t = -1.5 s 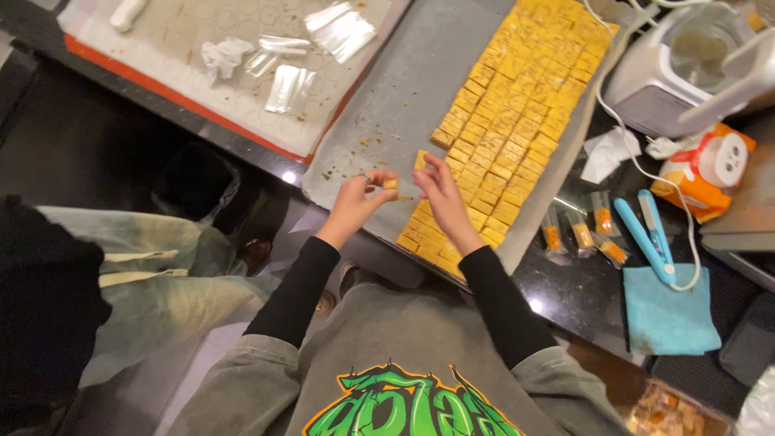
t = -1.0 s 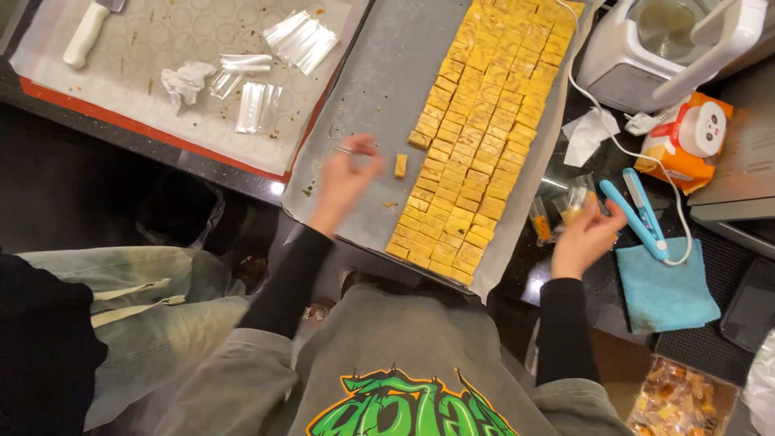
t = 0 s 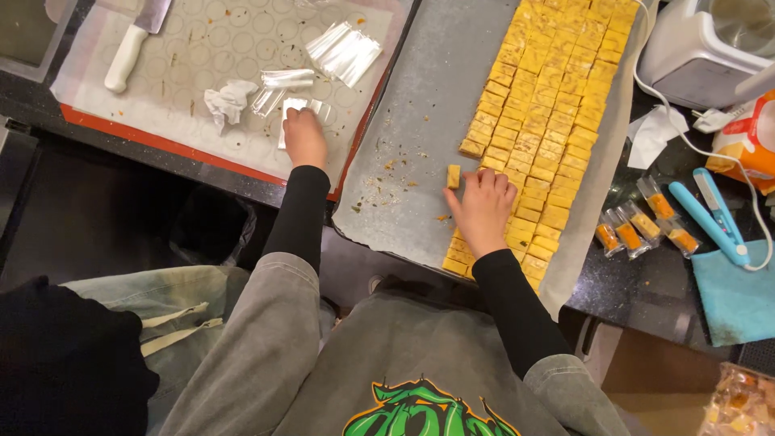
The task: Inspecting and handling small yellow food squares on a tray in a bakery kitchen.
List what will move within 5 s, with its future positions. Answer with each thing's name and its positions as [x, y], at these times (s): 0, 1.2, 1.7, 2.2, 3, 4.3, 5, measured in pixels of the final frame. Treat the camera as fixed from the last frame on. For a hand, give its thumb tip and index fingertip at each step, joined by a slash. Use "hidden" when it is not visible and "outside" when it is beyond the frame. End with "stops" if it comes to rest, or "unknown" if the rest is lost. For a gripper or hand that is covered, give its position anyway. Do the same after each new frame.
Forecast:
yellow candy piece: [454, 177] [448, 172] [486, 155] [493, 168] [504, 183] [510, 200] [577, 205]
clear plastic wrapper: hidden [304, 107] [431, 174] [464, 175] [482, 183] [505, 199] [573, 205]
left hand: [310, 123]/[310, 121] [329, 114]/[326, 107] [439, 179]/[431, 176] [461, 187]/[458, 186] [478, 185]/[478, 183] [511, 216]/[513, 210] [548, 218]/[511, 171]
right hand: [447, 191]/[466, 180] [450, 187]/[462, 181] [497, 169]/[501, 161] [505, 185]/[508, 170] [520, 191]/[527, 178] [498, 208]/[493, 162] [569, 158]/[550, 144]

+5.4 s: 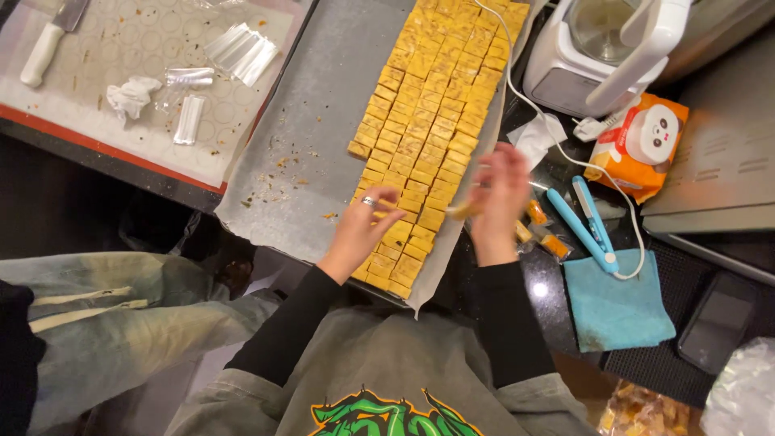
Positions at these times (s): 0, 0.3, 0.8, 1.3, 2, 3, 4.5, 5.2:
yellow candy piece: [461, 211] [485, 204] [517, 195] stops
clear plastic wrapper: [461, 211] [485, 203] [517, 192] stops
yellow candy piece: [360, 150] [360, 150] [360, 150] [360, 150] [353, 147] [336, 171] [314, 204] [325, 207]
clear plastic wrapper: hidden hidden hidden hidden hidden [149, 105] [301, 200] [325, 205]
left hand: [404, 214]/[396, 193] [378, 224]/[357, 230] [314, 203]/[304, 224] [195, 139]/[190, 135] [192, 130]/[182, 123] [157, 121]/[156, 114] [284, 207]/[283, 208] [303, 217]/[303, 217]
right hand: [499, 152]/[502, 145] [548, 141]/[553, 139] [536, 156]/[550, 143] [389, 168]/[397, 153] [348, 158]/[346, 142] [326, 183]/[339, 173] [318, 222]/[309, 193] [317, 216]/[320, 171]

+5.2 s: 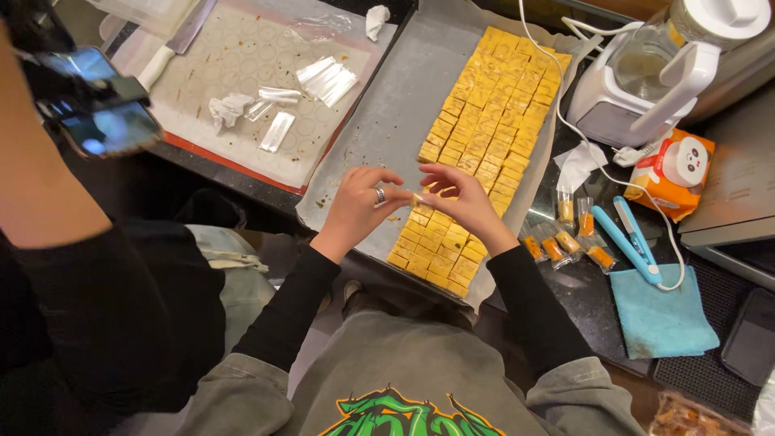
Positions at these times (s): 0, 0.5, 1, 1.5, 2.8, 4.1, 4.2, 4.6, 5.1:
yellow candy piece: [419, 197] [418, 213] [450, 211] hidden [600, 197] stops
clear plastic wrapper: [415, 197] [417, 214] [448, 212] hidden [598, 197] stops
yellow candy piece: hidden hidden [427, 155] [427, 155] [413, 156] [392, 167] [392, 164] [391, 163] [404, 140]
clear plastic wrapper: hidden hidden hidden hidden hidden [345, 171] [347, 169] [360, 168] [373, 158]
left hand: [407, 200]/[408, 199] [417, 225]/[411, 214] [458, 216]/[458, 178] [301, 118]/[298, 115] [270, 130]/[264, 123] [339, 166]/[341, 167] [341, 167]/[344, 167] [361, 169]/[359, 169] [372, 161]/[371, 158]
right hand: [415, 203]/[419, 165] [420, 215]/[425, 177] [494, 184]/[468, 174] [586, 190]/[600, 193] [413, 175]/[420, 164] [404, 172]/[407, 170] [395, 178]/[405, 168] [398, 171]/[407, 163] [413, 147]/[414, 142]

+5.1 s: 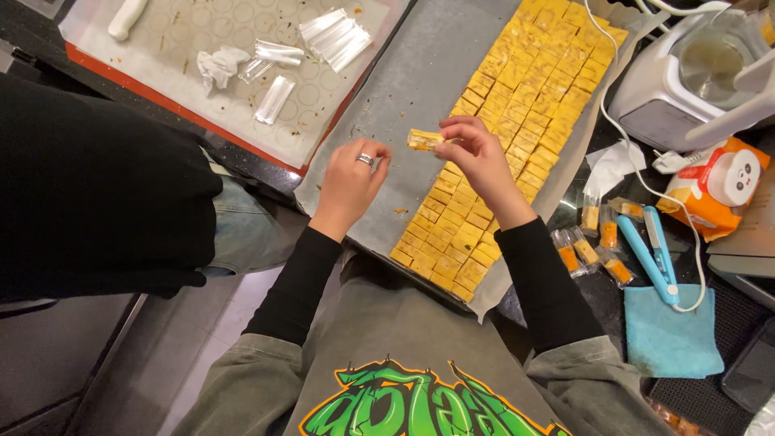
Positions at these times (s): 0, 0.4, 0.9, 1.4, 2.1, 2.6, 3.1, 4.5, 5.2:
yellow candy piece: [424, 140] [432, 151] [442, 151] [453, 163] [445, 169] [434, 173] [407, 188] [498, 248] [555, 245]
clear plastic wrapper: [386, 157] [402, 156] [420, 149] [438, 161] [437, 168] [431, 173] [407, 188] [497, 248] [554, 244]
left hand: [384, 160]/[384, 158] [398, 159]/[398, 158] [409, 148]/[413, 147] [431, 157]/[435, 155] [430, 165]/[434, 164] [427, 171]/[430, 169] [420, 200]/[416, 187] [520, 281]/[527, 227] [347, 131]/[342, 122]
right hand: [433, 151]/[434, 143] [444, 160]/[445, 153] [457, 163]/[463, 148] [469, 171]/[478, 160] [458, 176]/[463, 162] [440, 177]/[444, 145] [416, 192]/[428, 149] [559, 218]/[554, 201] [600, 191]/[626, 192]

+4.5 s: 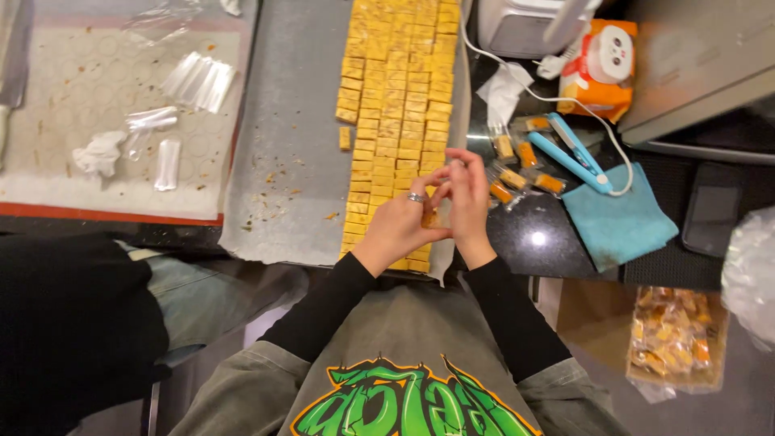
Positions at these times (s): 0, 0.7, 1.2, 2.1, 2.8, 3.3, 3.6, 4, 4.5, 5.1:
yellow candy piece: [430, 213] [479, 187] [516, 168] stops
clear plastic wrapper: [430, 213] [479, 186] [516, 165] stops
yellow candy piece: [345, 138] [345, 138] [345, 138] [341, 149] [321, 125] [329, 148] [330, 151] [323, 165] [336, 167] [351, 186]
clear plastic wrapper: hidden hidden hidden [154, 152] [280, 166] [310, 159] [307, 160] [316, 166] [327, 176] [353, 187]
left hand: [450, 236]/[436, 184] [240, 168]/[233, 161] [173, 174]/[169, 173] [156, 168]/[150, 157] [273, 175]/[273, 173] [288, 178]/[288, 175] [288, 172]/[286, 172] [294, 172]/[291, 174] [302, 178]/[302, 181] [328, 197]/[327, 193]
right hand: [458, 163]/[451, 150] [500, 120]/[522, 111] [342, 149]/[353, 143] [344, 162]/[351, 150] [320, 130]/[323, 121] [331, 144]/[330, 141] [335, 159]/[332, 141] [328, 171]/[324, 157] [340, 156]/[329, 138] [333, 194]/[326, 166]

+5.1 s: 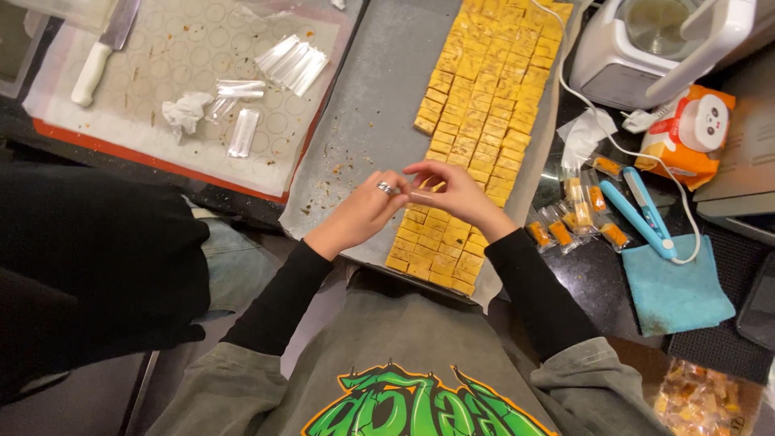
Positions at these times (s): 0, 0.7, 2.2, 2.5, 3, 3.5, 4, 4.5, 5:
yellow candy piece: [418, 194] [421, 184] [610, 188] stops
clear plastic wrapper: [415, 194] [421, 184] [609, 185] stops
yellow candy piece: [425, 125] [425, 125] [417, 124] [411, 121] [395, 135] [384, 130] [399, 132] [404, 141] [397, 153]
clear plastic wrapper: hidden hidden hidden [241, 112] [312, 149] [339, 179] [348, 172] [384, 168] [386, 170]
left hand: [405, 200]/[404, 196] [428, 197]/[412, 156] [230, 126]/[231, 125] [233, 124]/[232, 125] [309, 161]/[310, 159] [330, 179]/[332, 178] [354, 175]/[353, 172] [380, 176]/[384, 174] [378, 180]/[380, 179]
right hand: [406, 198]/[404, 170] [471, 158]/[458, 145] [414, 144]/[420, 119] [423, 130]/[411, 114] [401, 141]/[399, 124] [387, 144]/[399, 131] [409, 129]/[407, 126] [417, 134]/[400, 133] [407, 146]/[396, 146]

